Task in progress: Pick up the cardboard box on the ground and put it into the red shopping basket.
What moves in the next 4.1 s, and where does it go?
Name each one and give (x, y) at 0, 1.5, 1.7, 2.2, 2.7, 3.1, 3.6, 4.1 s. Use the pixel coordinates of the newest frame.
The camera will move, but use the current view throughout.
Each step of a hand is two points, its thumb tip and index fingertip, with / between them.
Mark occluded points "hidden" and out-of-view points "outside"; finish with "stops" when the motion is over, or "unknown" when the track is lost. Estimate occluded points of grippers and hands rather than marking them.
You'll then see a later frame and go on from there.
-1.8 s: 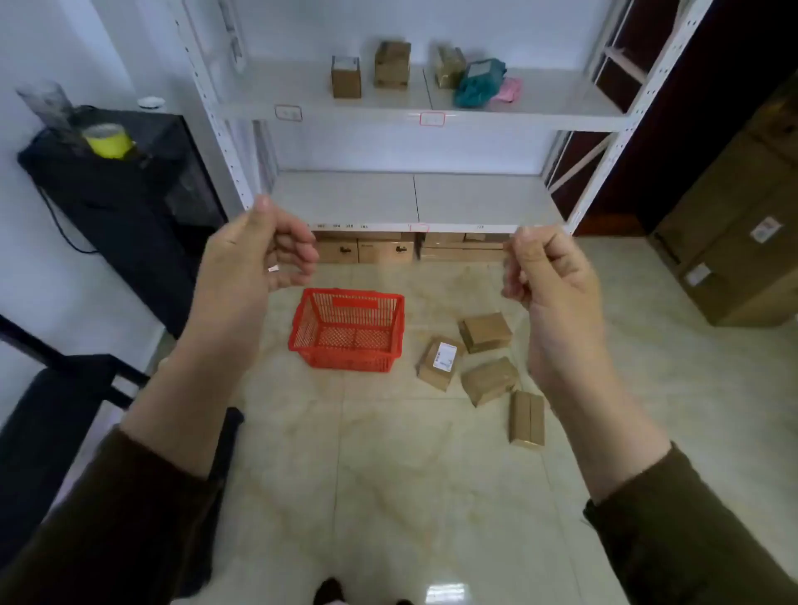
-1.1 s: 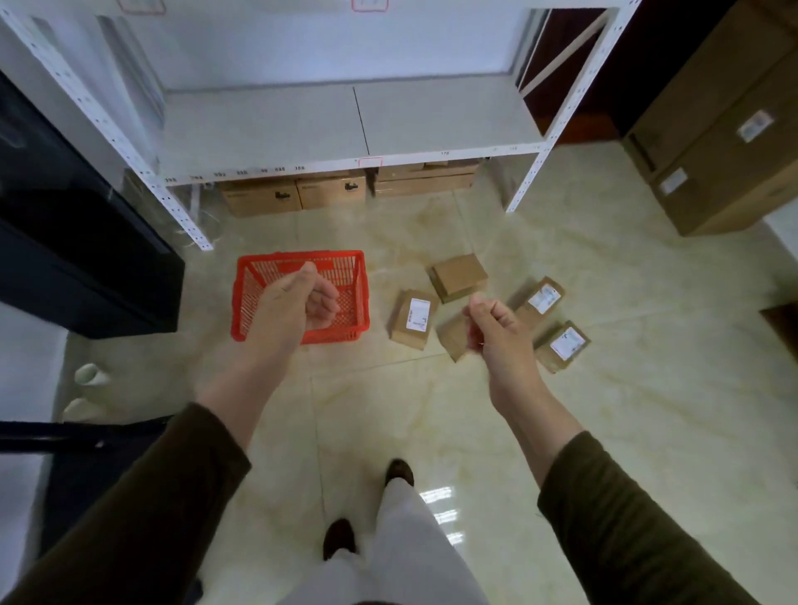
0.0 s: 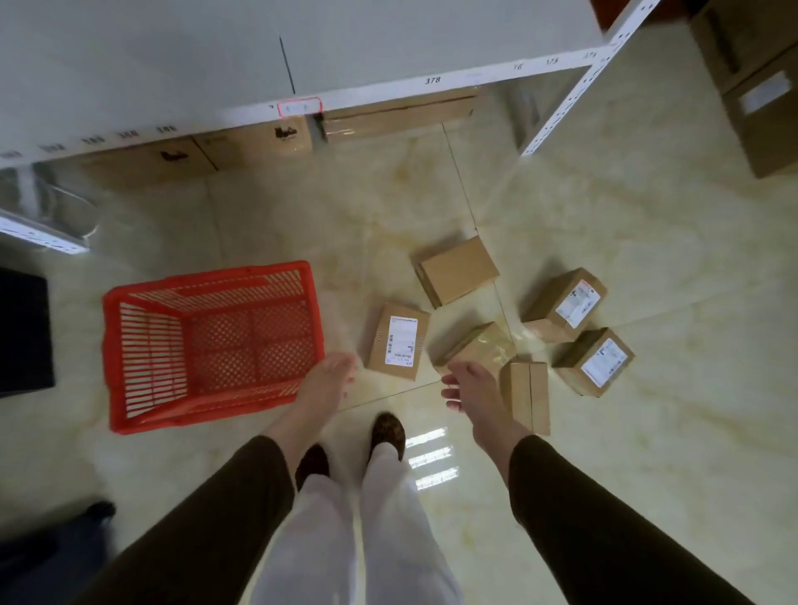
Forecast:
cardboard box with white label: (399, 341) (375, 294) (311, 300) (217, 354) (223, 339) (229, 348) (218, 343) (215, 340)
left hand: (353, 359)/(362, 365) (344, 295)/(340, 283) (267, 312)/(268, 305) (160, 366)/(161, 350) (167, 347)/(148, 335) (176, 348)/(166, 321) (180, 353)/(170, 326) (183, 361)/(167, 334)
right hand: (453, 360)/(445, 369) (396, 284)/(389, 279) (326, 287)/(334, 282) (202, 345)/(228, 302) (226, 342)/(246, 336) (226, 346)/(244, 339) (219, 364)/(232, 359) (216, 374)/(224, 357)

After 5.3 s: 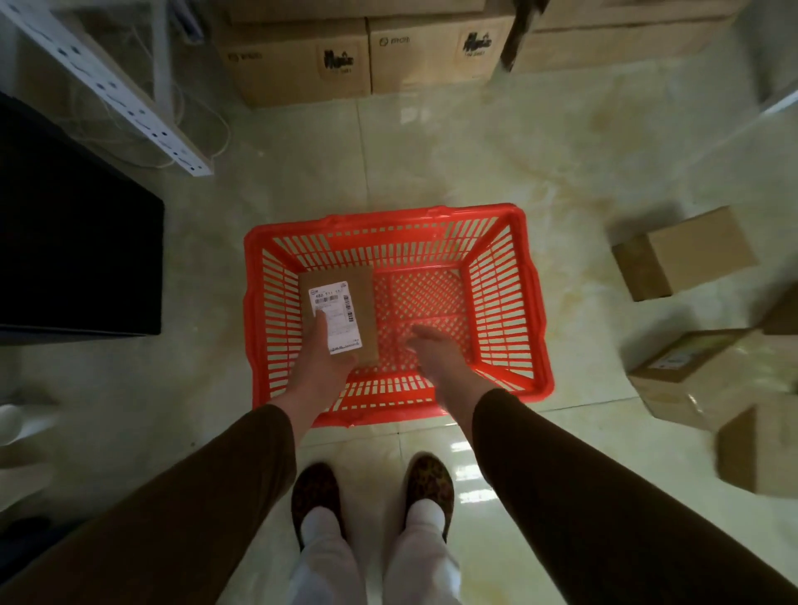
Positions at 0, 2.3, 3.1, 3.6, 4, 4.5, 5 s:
cardboard box with label and shiny tape: (701, 377) (672, 380) (716, 300) (565, 305) (475, 314) (431, 315) (428, 307)
left hand: (357, 353)/(328, 298) (687, 379)/(661, 386) (747, 297)/(773, 287) (546, 332)/(525, 313) (440, 342)/(419, 326) (382, 310)/(367, 292) (386, 266)/(374, 250)
right hand: (408, 342)/(405, 330) (762, 344)/(754, 335) outside (705, 269)/(697, 279) (569, 287)/(574, 297) (485, 310)/(490, 320) (486, 295)/(476, 315)

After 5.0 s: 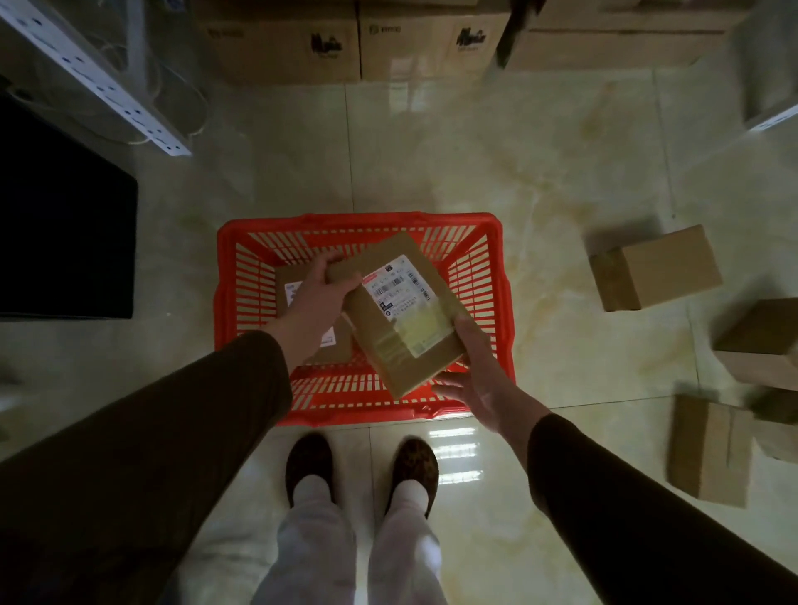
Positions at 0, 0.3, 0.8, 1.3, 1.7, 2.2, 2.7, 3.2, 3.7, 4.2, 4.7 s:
cardboard box with label and shiny tape: (401, 313) (401, 315) (390, 311) (380, 307) (374, 305) stops
left hand: (360, 274)/(349, 255) (386, 300)/(365, 269) (374, 344)/(364, 295) (358, 354)/(350, 297) (356, 344)/(347, 297) (459, 353)/(445, 300) (637, 411)/(617, 360) outside/(776, 437) outside (755, 458)/(715, 428) (748, 464)/(712, 432)
right hand: (455, 312)/(448, 325) (430, 333)/(434, 334) (407, 341)/(409, 334) (397, 332)/(406, 333) (405, 331)/(407, 328) (555, 349)/(551, 332) (754, 445)/(742, 425) outside outside outside/(787, 453) (777, 459)/(755, 444)

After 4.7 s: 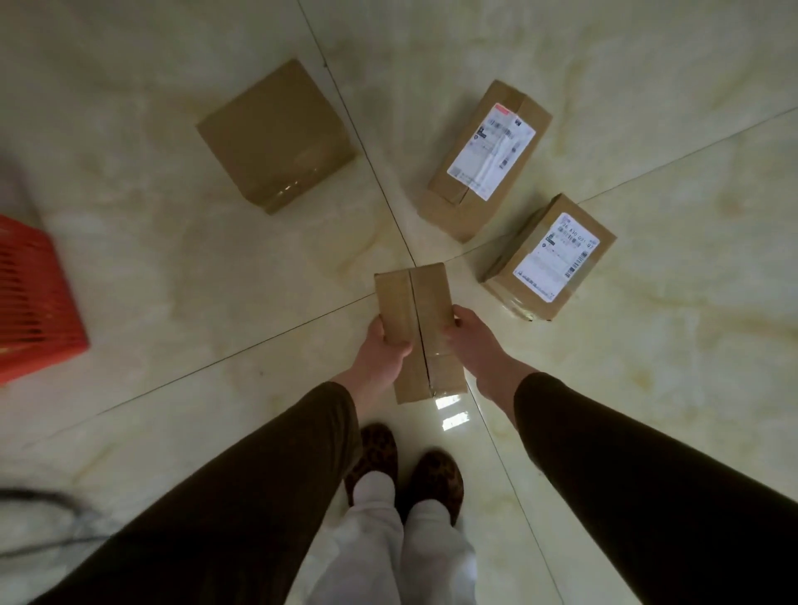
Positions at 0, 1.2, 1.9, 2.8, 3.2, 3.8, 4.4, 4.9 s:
narrow cardboard box with center seam: (420, 332) outside outside outside outside outside outside outside
left hand: (412, 344)/(389, 317) outside outside outside outside outside outside outside
right hand: (444, 326)/(436, 314) outside outside outside outside outside outside outside

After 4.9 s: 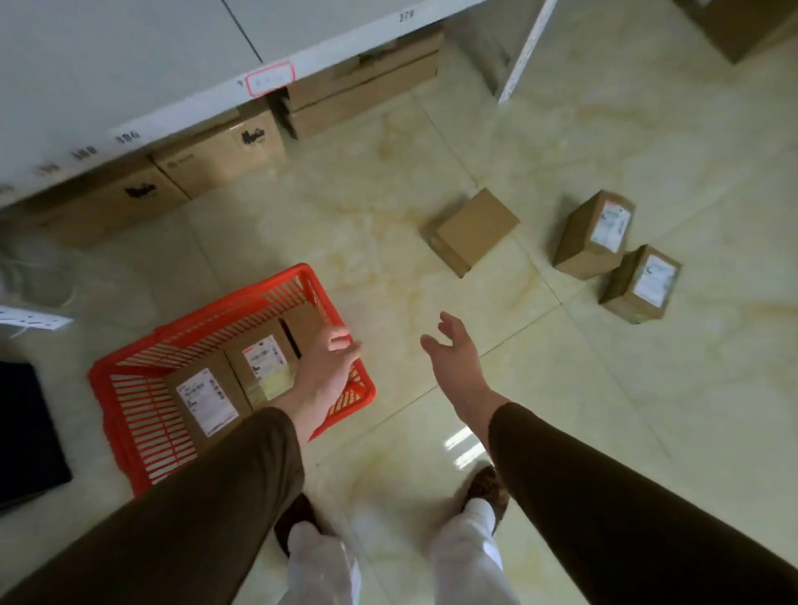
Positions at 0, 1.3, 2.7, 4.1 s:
plain brown cardboard box: (474, 232) (474, 232) (480, 217) (266, 381)
left hand: (361, 345)/(351, 333) (547, 240)/(530, 244) (473, 244)/(454, 237) (249, 439)/(228, 424)
right hand: (427, 333)/(443, 311) (588, 221)/(583, 217) (528, 198)/(513, 187) (306, 342)/(300, 323)

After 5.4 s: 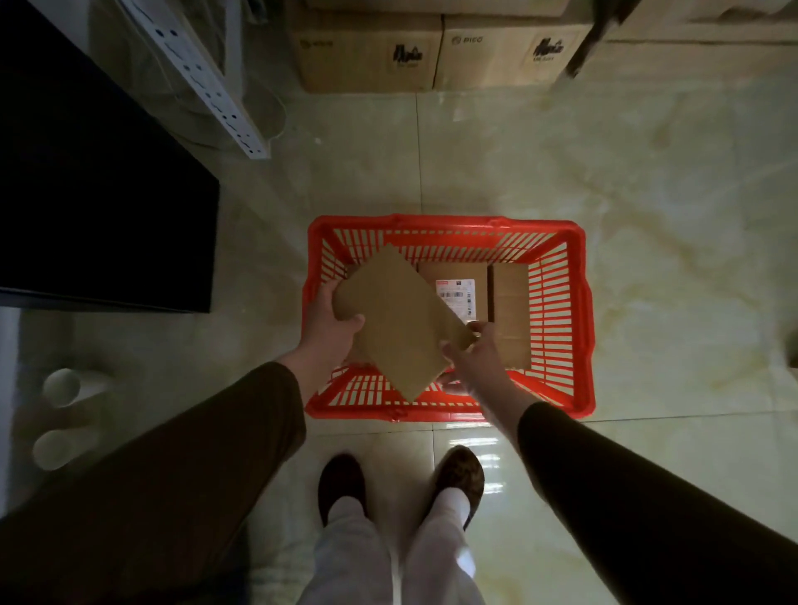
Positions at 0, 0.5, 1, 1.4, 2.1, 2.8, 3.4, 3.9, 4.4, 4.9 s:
plain brown cardboard box: (401, 321) (392, 315) (384, 307) (378, 304) (374, 304) (374, 304) (374, 304) (374, 304) hidden hidden
left hand: (363, 315)/(346, 278) (362, 300)/(331, 256) (368, 303)/(345, 247) (362, 326)/(335, 269) (362, 342)/(329, 287) (555, 401)/(530, 328) outside outside outside outside
right hand: (440, 344)/(464, 324) (435, 339)/(443, 332) (413, 355)/(423, 341) (397, 367)/(412, 349) (419, 355)/(431, 343) (672, 403)/(657, 403) outside outside outside outside

